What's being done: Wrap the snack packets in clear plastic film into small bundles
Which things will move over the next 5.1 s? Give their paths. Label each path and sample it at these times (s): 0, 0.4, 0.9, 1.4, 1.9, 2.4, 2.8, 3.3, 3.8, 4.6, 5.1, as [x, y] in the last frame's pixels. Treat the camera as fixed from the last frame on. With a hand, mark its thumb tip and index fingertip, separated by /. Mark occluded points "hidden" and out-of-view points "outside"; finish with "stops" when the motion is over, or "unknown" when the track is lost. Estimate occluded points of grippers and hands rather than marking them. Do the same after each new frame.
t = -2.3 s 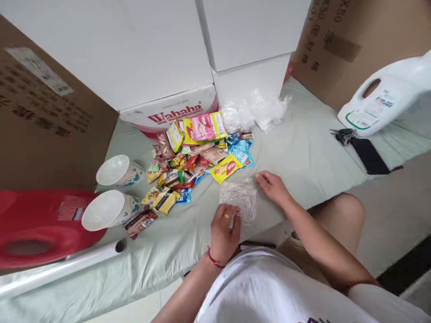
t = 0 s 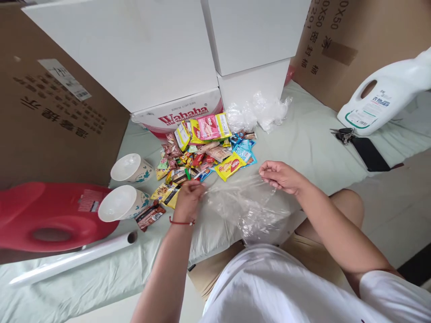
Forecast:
clear plastic film sheet: [244, 206] [249, 187] [264, 176] [261, 198] [248, 185] [242, 186] [247, 191] [253, 195] [254, 196] [249, 189] [250, 184]
left hand: [205, 183]/[197, 184] [224, 185]/[222, 193] unknown
right hand: [259, 175]/[264, 173] [252, 170]/[257, 169] [264, 174]/[265, 173] [253, 205]/[253, 208] [274, 163]/[279, 162] [252, 176]/[254, 180] [281, 191]/[285, 193] [241, 220]/[229, 214] unknown

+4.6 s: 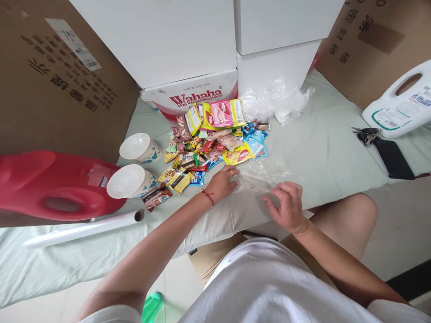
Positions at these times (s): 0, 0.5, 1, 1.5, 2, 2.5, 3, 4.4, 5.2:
clear plastic film sheet: [259, 182] [260, 177] [253, 179] [258, 185] [257, 192] [257, 195] [253, 194] [250, 198] [242, 201]
pink and yellow wafer packets: [224, 113] [224, 113] [224, 113] [224, 113] [224, 113] [224, 113] [224, 113] hidden [237, 189]
left hand: [237, 184]/[242, 176] [233, 182]/[242, 173] [241, 186]/[243, 174] [235, 189]/[241, 170] [218, 184]/[229, 182] [216, 186]/[228, 181] [243, 181]/[248, 179] [238, 177]/[246, 172] [227, 163]/[235, 161]
right hand: [266, 200]/[265, 190] [256, 188]/[256, 179] [258, 189]/[247, 176] [258, 214]/[258, 214] [246, 234]/[251, 236] [228, 223]/[223, 207] [218, 232]/[211, 219] unknown

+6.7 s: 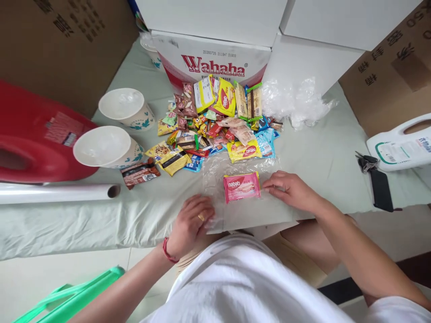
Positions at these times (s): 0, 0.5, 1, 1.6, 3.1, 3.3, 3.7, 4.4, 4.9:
clear plastic film sheet: [241, 193] [243, 184] [242, 182] [243, 186] [247, 187] [248, 186] [236, 182] [246, 185] [244, 181]
left hand: [213, 215]/[216, 213] [205, 202]/[212, 197] [240, 195]/[249, 190] [236, 197]/[247, 196] [247, 203]/[244, 185] [237, 200]/[243, 185] [236, 200]/[245, 188] [240, 210]/[249, 189] [231, 191]/[240, 182]
right hand: [267, 188]/[260, 189] [263, 160]/[258, 158] [239, 156]/[240, 158] [244, 187]/[232, 183] [266, 176]/[267, 181] [262, 179]/[264, 178] [246, 176]/[243, 181] [229, 217]/[224, 194] [280, 210]/[273, 213]

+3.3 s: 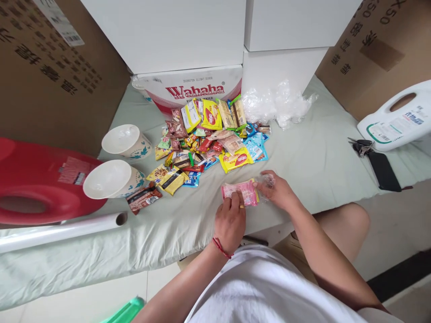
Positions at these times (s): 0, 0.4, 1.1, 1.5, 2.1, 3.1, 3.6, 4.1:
clear plastic film sheet: [246, 191] [234, 190] [242, 191] [241, 187] [280, 165] hidden hidden hidden
pink and yellow wafer packets: [240, 193] [233, 191] [243, 190] [241, 187] [281, 163] hidden hidden hidden
left hand: [238, 207]/[241, 191] [236, 207]/[244, 194] [239, 216]/[244, 194] [230, 199]/[237, 189] unknown
right hand: [258, 182]/[261, 181] [241, 182]/[240, 188] [231, 224]/[223, 203] [279, 210]/[273, 214] [281, 175]/[277, 167] unknown

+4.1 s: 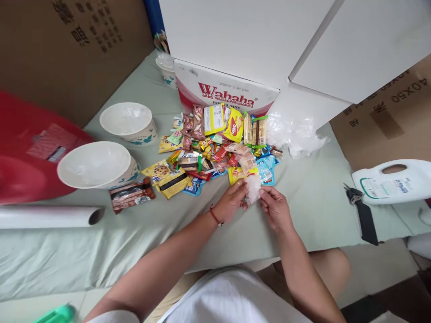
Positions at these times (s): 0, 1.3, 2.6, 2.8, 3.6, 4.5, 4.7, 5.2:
clear plastic film sheet: [253, 188] [254, 185] [269, 195] [270, 203] [273, 213] [262, 204] [264, 208] [272, 210]
left hand: [252, 188]/[252, 188] [245, 183]/[242, 183] [254, 213]/[249, 193] [242, 195]/[237, 185] [261, 213]/[254, 208] [258, 205]/[251, 205] [253, 200]/[245, 198] [229, 204]/[221, 203]
right hand: [261, 189]/[261, 189] [263, 217]/[263, 219] [283, 204]/[282, 208] [286, 213]/[284, 217] [292, 209]/[291, 213] [266, 220]/[260, 219] [279, 218]/[274, 218] [315, 217]/[308, 221]

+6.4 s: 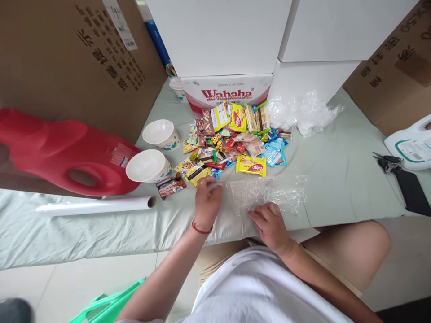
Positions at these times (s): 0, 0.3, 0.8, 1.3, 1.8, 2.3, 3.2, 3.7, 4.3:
clear plastic film sheet: [266, 196] [268, 198] [278, 200] [275, 194] [277, 194] [266, 195] [255, 190] [265, 196] [269, 203]
left hand: [224, 185]/[218, 184] [226, 216]/[230, 216] [262, 202]/[262, 199] [295, 213]/[288, 205] [286, 196]/[284, 190] [265, 176]/[265, 185] [227, 175]/[226, 184] [230, 194]/[220, 184] [210, 179]/[206, 178]
right hand: [257, 217]/[246, 214] [256, 219]/[246, 213] [265, 226]/[255, 222] [291, 237]/[279, 231] [296, 195]/[296, 196] [296, 189]/[296, 188] [278, 206]/[269, 201] [321, 193]/[306, 190] [265, 222]/[254, 218]

